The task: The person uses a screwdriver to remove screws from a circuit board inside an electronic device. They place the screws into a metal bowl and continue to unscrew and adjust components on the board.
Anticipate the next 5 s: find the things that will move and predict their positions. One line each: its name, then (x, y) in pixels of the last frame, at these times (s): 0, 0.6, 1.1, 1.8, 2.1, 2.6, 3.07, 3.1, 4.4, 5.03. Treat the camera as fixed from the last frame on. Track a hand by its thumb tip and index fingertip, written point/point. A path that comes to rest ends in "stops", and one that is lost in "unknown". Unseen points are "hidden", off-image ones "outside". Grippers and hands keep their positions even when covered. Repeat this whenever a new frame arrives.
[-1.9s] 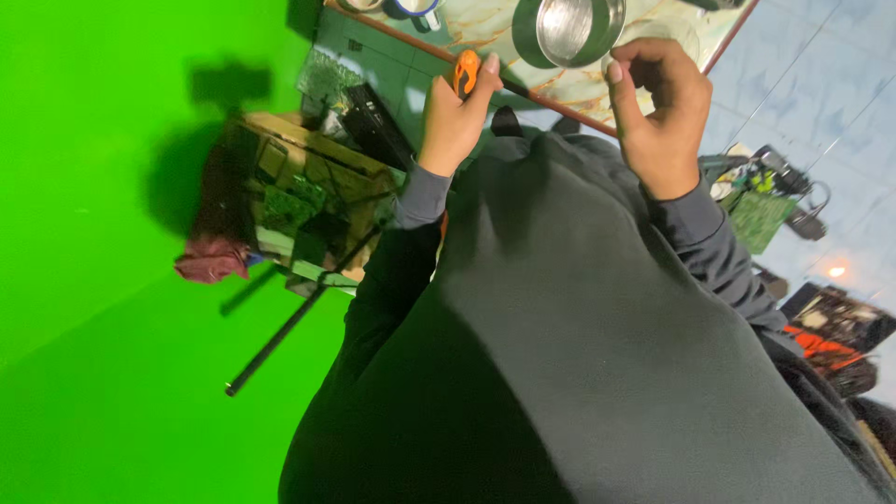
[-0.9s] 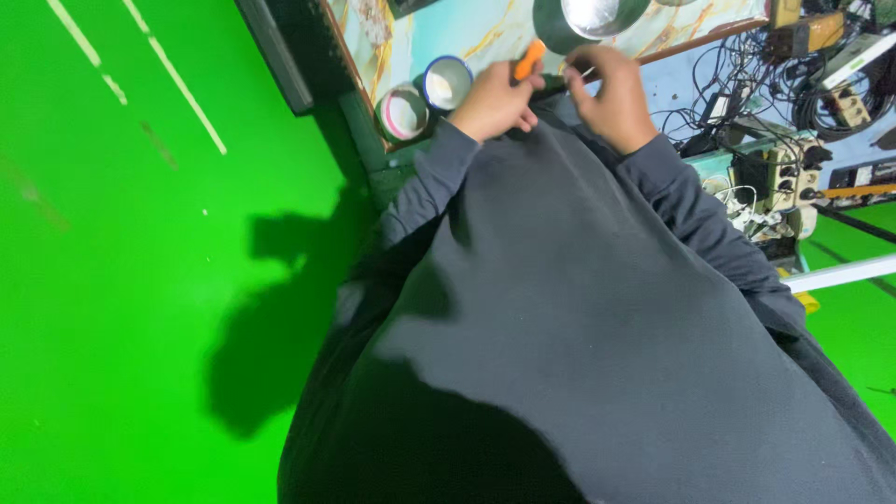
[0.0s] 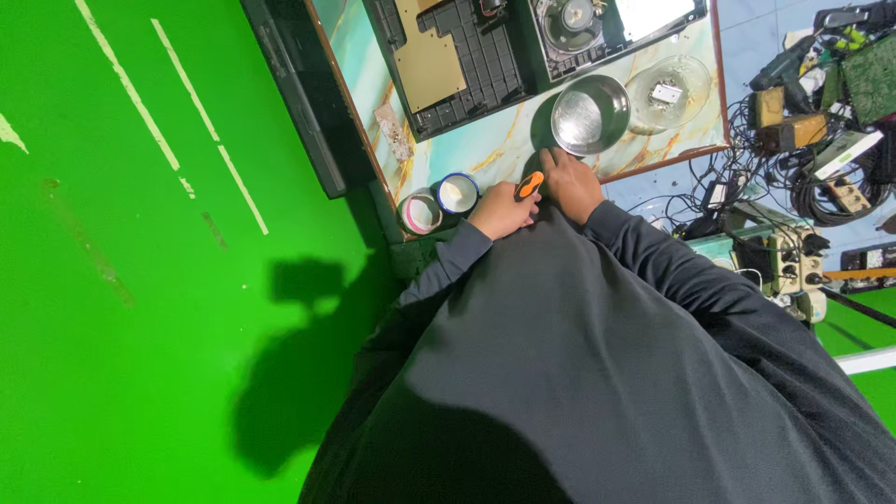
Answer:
orange and black screwdriver: (528, 186) (513, 173) (509, 171) (518, 168) (520, 187) (509, 249) (547, 315) (550, 317) (754, 263) (864, 275)
small screw: hidden hidden hidden hidden (545, 150) (517, 231) (553, 294) (557, 295) hidden hidden
left hand: (534, 194)/(535, 199) (526, 174)/(527, 184) (525, 172)/(524, 180) (500, 146)/(528, 174) (511, 173)/(521, 173) (508, 224)/(516, 222) (545, 287)/(558, 289) (547, 290)/(560, 293) (721, 242)/(737, 240) (808, 263)/(825, 250)
right hand: (551, 174)/(545, 149) (544, 164)/(545, 149) (552, 139)/(554, 132) (550, 133)/(557, 121) (548, 155)/(553, 148) (528, 235)/(525, 225) (564, 305)/(563, 293) (568, 309)/(566, 296) (800, 248)/(780, 239) outside/(885, 256)

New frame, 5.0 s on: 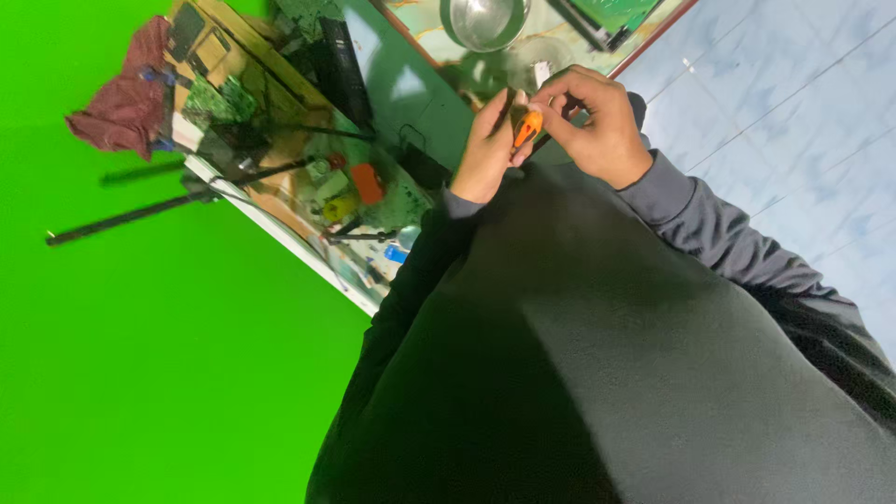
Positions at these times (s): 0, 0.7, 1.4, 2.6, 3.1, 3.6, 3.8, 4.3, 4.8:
orange and black screwdriver: (526, 132) (503, 142) (523, 97) (539, 85) (525, 79) (538, 68) (553, 54) (609, 9) outside
left hand: (518, 102)/(530, 106) (484, 125)/(502, 125) (504, 82)/(512, 77) (514, 82)/(522, 90) (500, 80)/(509, 85) (510, 67)/(511, 69) (523, 52)/(526, 55) (547, 26)/(536, 20) (558, 5)/(564, 14)
right hand: (537, 109)/(537, 101) (506, 133)/(500, 122) (547, 76)/(537, 48) unknown

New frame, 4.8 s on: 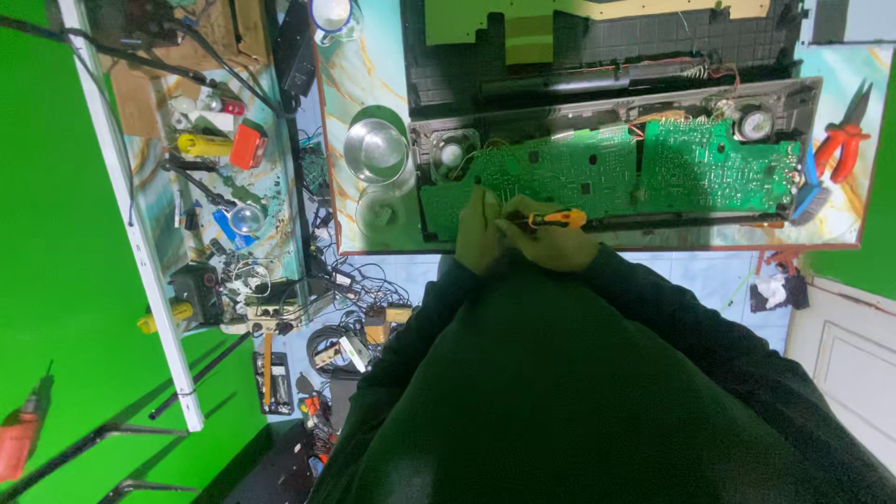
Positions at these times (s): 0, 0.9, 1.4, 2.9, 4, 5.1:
orange and black screwdriver: (549, 218) (566, 254) (557, 269) (548, 262) (547, 251) (518, 246)
left hand: (488, 196)/(490, 202) (432, 169)/(446, 171) (438, 171)/(455, 178) (447, 180)/(469, 185) (441, 195)/(458, 187) (464, 204)/(452, 179)
right hand: (502, 230)/(504, 219) (481, 209)/(474, 199) (466, 201)/(470, 194) (469, 201)/(473, 197) (467, 206)/(468, 199) (475, 200)/(478, 198)

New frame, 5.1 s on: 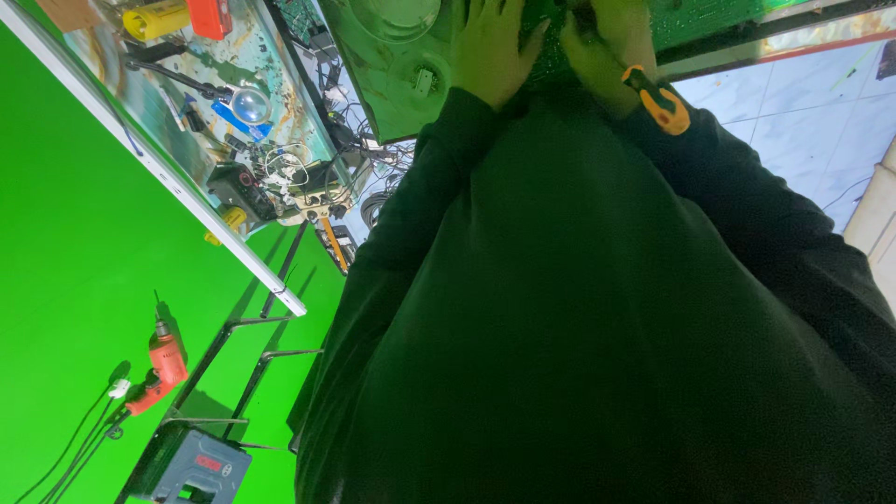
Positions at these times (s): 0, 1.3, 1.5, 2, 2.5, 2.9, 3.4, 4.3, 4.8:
orange and black screwdriver: (637, 81) (610, 71) (608, 58) (602, 40) (633, 50) (634, 42) (642, 21) stops
left hand: (542, 26)/outside (547, 31)/outside (580, 74)/(580, 19) (584, 47)/(608, 5) (626, 50)/outside (633, 33)/outside (621, 25)/outside (643, 23)/outside (637, 21)/outside
right hand: (567, 19)/(572, 14) (556, 27)/(568, 20) (561, 29)/(574, 22) (628, 26)/outside (662, 56)/(653, 29) (661, 61)/(654, 19) (666, 46)/(670, 8) (653, 39)/outside (638, 39)/outside

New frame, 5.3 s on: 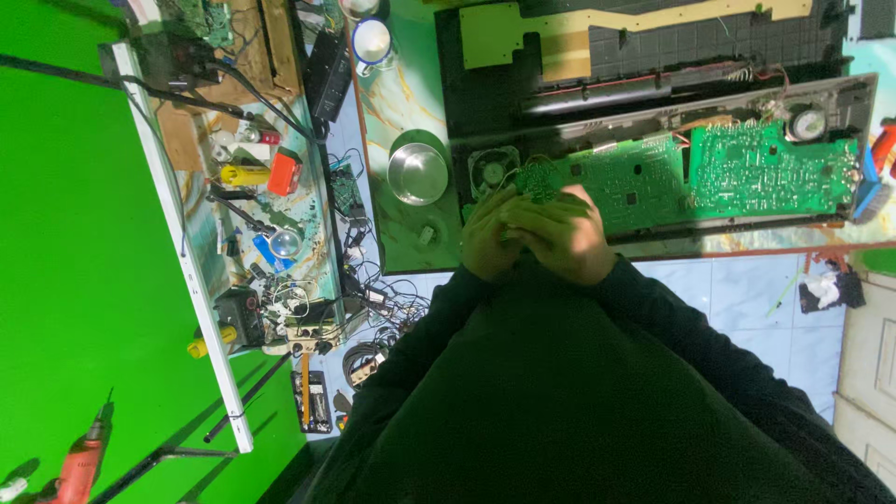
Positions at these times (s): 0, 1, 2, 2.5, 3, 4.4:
orange and black screwdriver: (510, 225) (521, 223) (514, 215) (514, 217) (518, 214) (497, 242)
left hand: (523, 221)/(526, 200) (527, 218)/(535, 200) (523, 219)/(526, 193) (521, 216)/(530, 192) (518, 212)/(528, 193) (509, 249)/(517, 221)
right hand: (516, 231)/(514, 214) (523, 226)/(519, 210) (519, 224)/(516, 207) (525, 223)/(510, 206) (526, 219)/(516, 202) (531, 256)/(530, 234)

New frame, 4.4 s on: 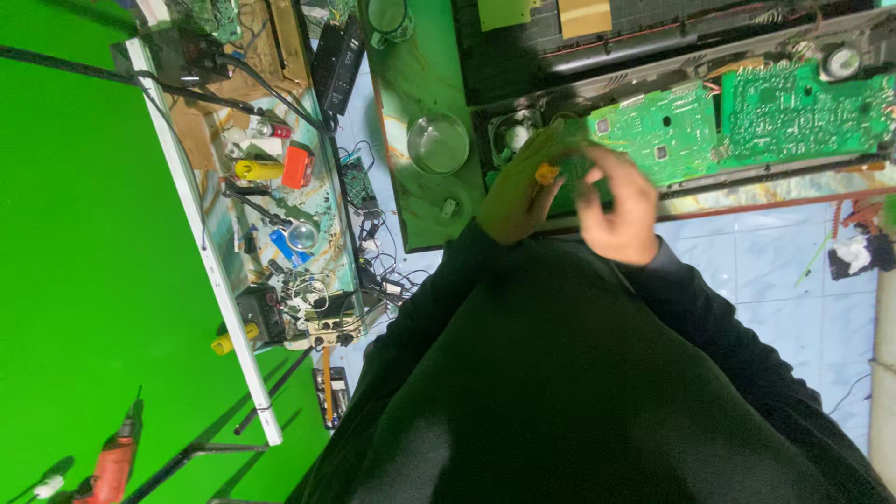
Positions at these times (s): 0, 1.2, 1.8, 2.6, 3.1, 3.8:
orange and black screwdriver: (546, 172) (365, 283) (240, 260) (355, 99) (492, 35) (555, 78)
left hand: (558, 179)/(568, 146) (384, 283)/(387, 282) (251, 264)/(260, 267) (370, 106)/(370, 125) (508, 43)/(517, 52) (553, 92)/(554, 103)
right hand: (585, 178)/(585, 153) (439, 273)/(439, 275) (312, 268)/(312, 270) (424, 150)/(423, 144) (550, 100)/(554, 100) (573, 120)/(576, 122)

